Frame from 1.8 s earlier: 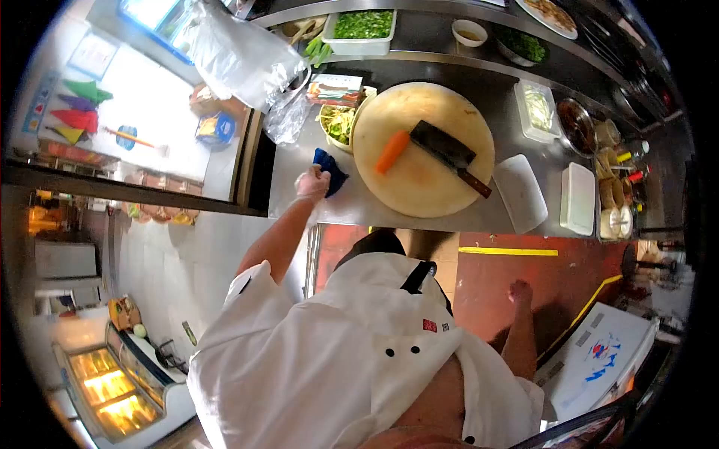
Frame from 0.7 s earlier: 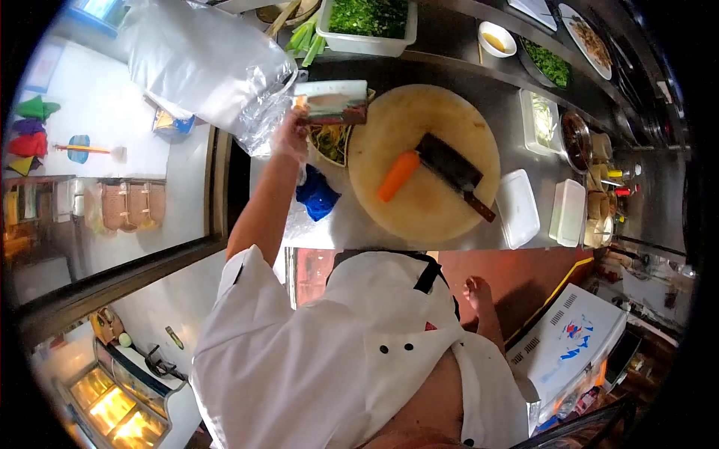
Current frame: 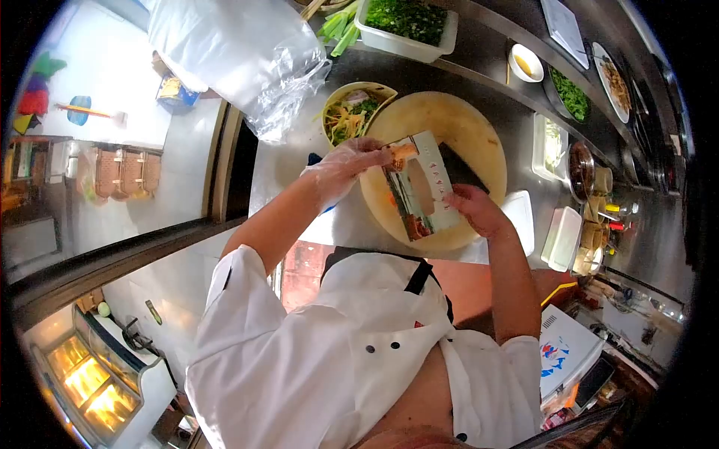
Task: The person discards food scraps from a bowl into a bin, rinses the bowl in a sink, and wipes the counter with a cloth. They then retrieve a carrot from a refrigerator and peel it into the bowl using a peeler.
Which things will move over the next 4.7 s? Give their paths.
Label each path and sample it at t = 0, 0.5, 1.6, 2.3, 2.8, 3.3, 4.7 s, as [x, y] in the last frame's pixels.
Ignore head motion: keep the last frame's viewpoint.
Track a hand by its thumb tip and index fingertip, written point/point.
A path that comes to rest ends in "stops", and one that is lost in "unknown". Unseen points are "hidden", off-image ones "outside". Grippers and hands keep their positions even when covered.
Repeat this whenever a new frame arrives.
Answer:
printed cardboard box: [419, 185] [463, 187] [431, 233] [154, 314] [100, 308] [108, 351] [161, 423]
cream crescent-shaped bowl: [353, 113] [353, 113] [294, 249] [167, 342] [129, 359] [142, 399] outside
pile of vegetable scraps: [349, 117] [349, 117] [293, 238] [180, 332] [139, 352] [150, 392] outside
small white paper slip: hidden [356, 98] hidden [176, 319] [141, 350] [156, 392] outside
left hand: [388, 158]/[390, 156] [305, 130]/[304, 133] [269, 248]/[275, 239] [190, 334]/[195, 326] [155, 354]/[156, 347] [162, 389]/[162, 385] outside
right hand: [446, 195]/[438, 190] [474, 207]/[470, 201] [449, 249]/[440, 242] [169, 301]/[176, 299] [104, 292]/[111, 291] [109, 337]/[114, 334] [160, 415]/[162, 413]

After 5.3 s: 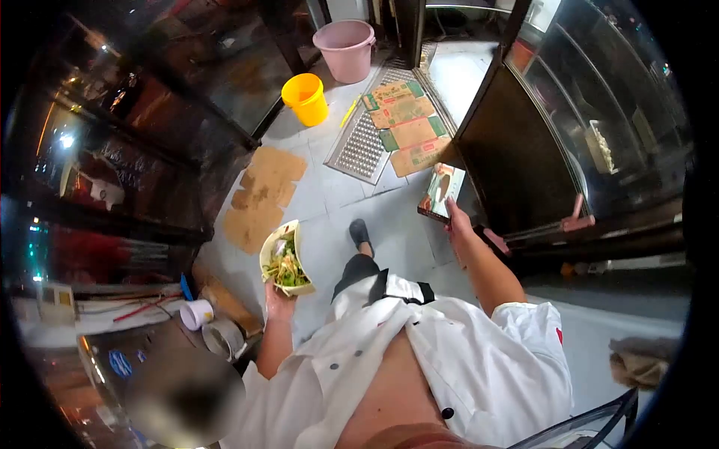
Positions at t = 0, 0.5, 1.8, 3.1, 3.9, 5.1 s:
printed cardboard box: [442, 193] [419, 93] hidden hidden hidden hidden
cream crescent-shaped bowl: [285, 259] [288, 76] [333, 26] [339, 25] [290, 48] outside
pile of vegetable scraps: [285, 264] [286, 79] [345, 24] hidden hidden hidden
small white paper slip: [280, 247] [286, 67] hidden hidden [302, 50] hidden
left hand: [271, 276]/[280, 268] [272, 83]/[281, 84] [339, 27]/[327, 26] [338, 24]/[330, 24] [302, 52]/[291, 58] outside
right hand: [450, 198]/[442, 210] [424, 94]/[421, 105] outside outside [416, 8]/[418, 4] outside

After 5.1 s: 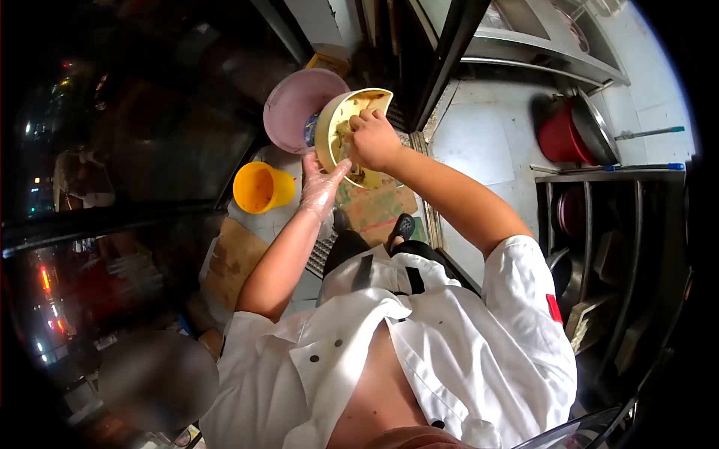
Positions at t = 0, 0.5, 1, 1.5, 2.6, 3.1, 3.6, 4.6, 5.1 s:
cream crescent-shaped bowl: [348, 132] [294, 103] [247, 152] [405, 111] outside outside outside outside outside
left hand: [349, 162]/[327, 152] [295, 122]/[282, 122] [248, 158]/[242, 172] [398, 111]/[380, 111] outside outside outside outside outside
right hand: [355, 149]/[358, 144] [301, 111]/[304, 108] [284, 84]/[288, 86] [474, 166]/[478, 170] outside outside [546, 6]/[546, 13] [585, 121]/[583, 131] [584, 119]/[582, 129]

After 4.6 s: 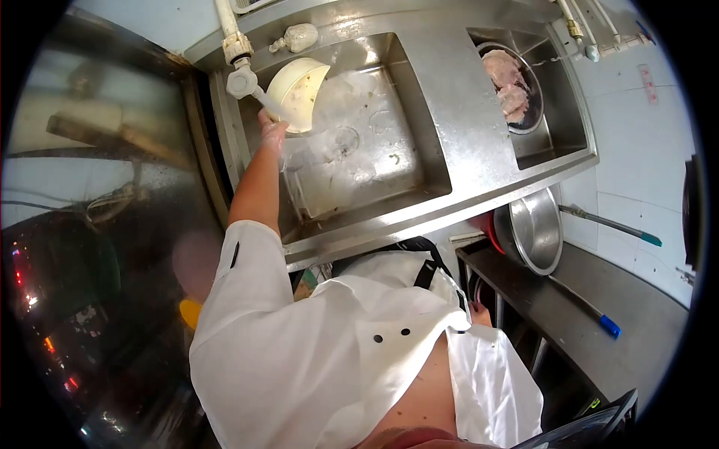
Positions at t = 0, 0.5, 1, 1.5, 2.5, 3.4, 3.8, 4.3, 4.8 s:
cream crescent-shaped bowl: [294, 94] [295, 90] [313, 120] [316, 152] [304, 119] [291, 129] [303, 128] [305, 133] [306, 100]
left hand: [288, 123]/[271, 108] [295, 124]/[271, 113] [306, 136]/[308, 136] [298, 146]/[305, 154] [291, 125]/[289, 129] [291, 134]/[270, 132] [298, 132]/[276, 134] [301, 136]/[281, 141] [298, 123]/[299, 122]
right hand: [470, 303]/[468, 306] [466, 306]/[465, 307] [461, 296]/[461, 297] [460, 284]/[460, 284] [461, 295]/[461, 296] [455, 291]/[459, 288] [458, 295]/[460, 294] [471, 290]/[472, 296] [475, 285]/[472, 290]

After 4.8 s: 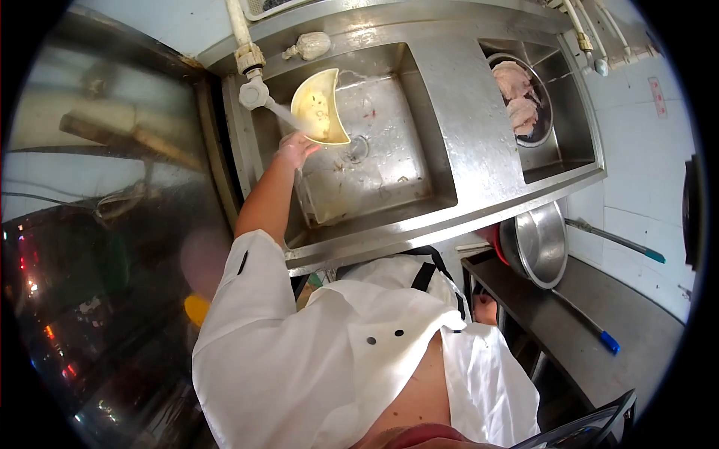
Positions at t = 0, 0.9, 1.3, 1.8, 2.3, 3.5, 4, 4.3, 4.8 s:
left hand: [308, 130]/[310, 129] [300, 113]/[315, 110] [282, 108]/[296, 105] [299, 122]/[312, 118] [304, 129]/[322, 124] [230, 150]/[271, 132] [231, 141]/[268, 121] [257, 140]/[281, 137] [267, 122]/[303, 122]
right hand: [477, 296]/[474, 301] [425, 232]/[427, 229] [418, 235]/[421, 231] [419, 240]/[421, 236] [416, 244]/[418, 240] [300, 129]/[303, 124] [303, 132]/[306, 131] [295, 180]/[306, 168] [299, 193]/[303, 190]

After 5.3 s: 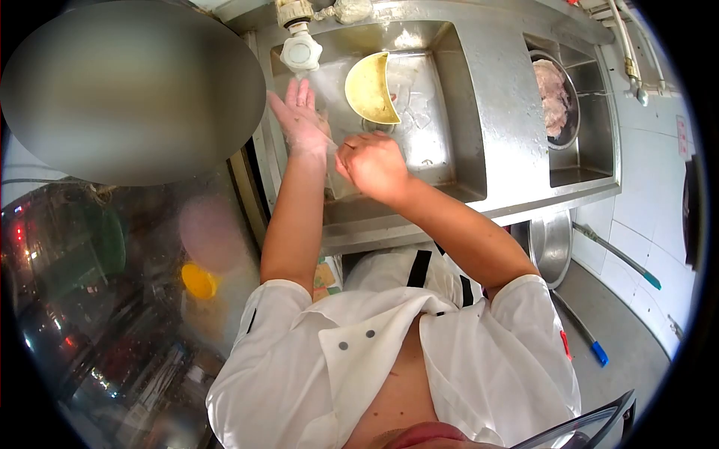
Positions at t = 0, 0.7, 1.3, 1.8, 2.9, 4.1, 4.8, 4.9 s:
cream crescent-shaped bowl: [370, 89] [370, 89] [370, 89] [368, 87] [331, 145] [477, 221] [448, 292] [434, 309]
left hand: [269, 94]/[297, 84] [271, 80]/[304, 64] [317, 111]/[321, 111] [364, 108]/[361, 116] [337, 146]/[324, 150] [408, 224]/[417, 204] [404, 272]/[408, 256] [394, 295]/[399, 278]
right hand: [344, 160]/[352, 161] [333, 160]/[345, 161] [331, 90]/[328, 94] [410, 131]/[412, 135] [279, 80]/[316, 32] [522, 199]/[522, 181] [511, 252]/[508, 236] [502, 257]/[499, 239]

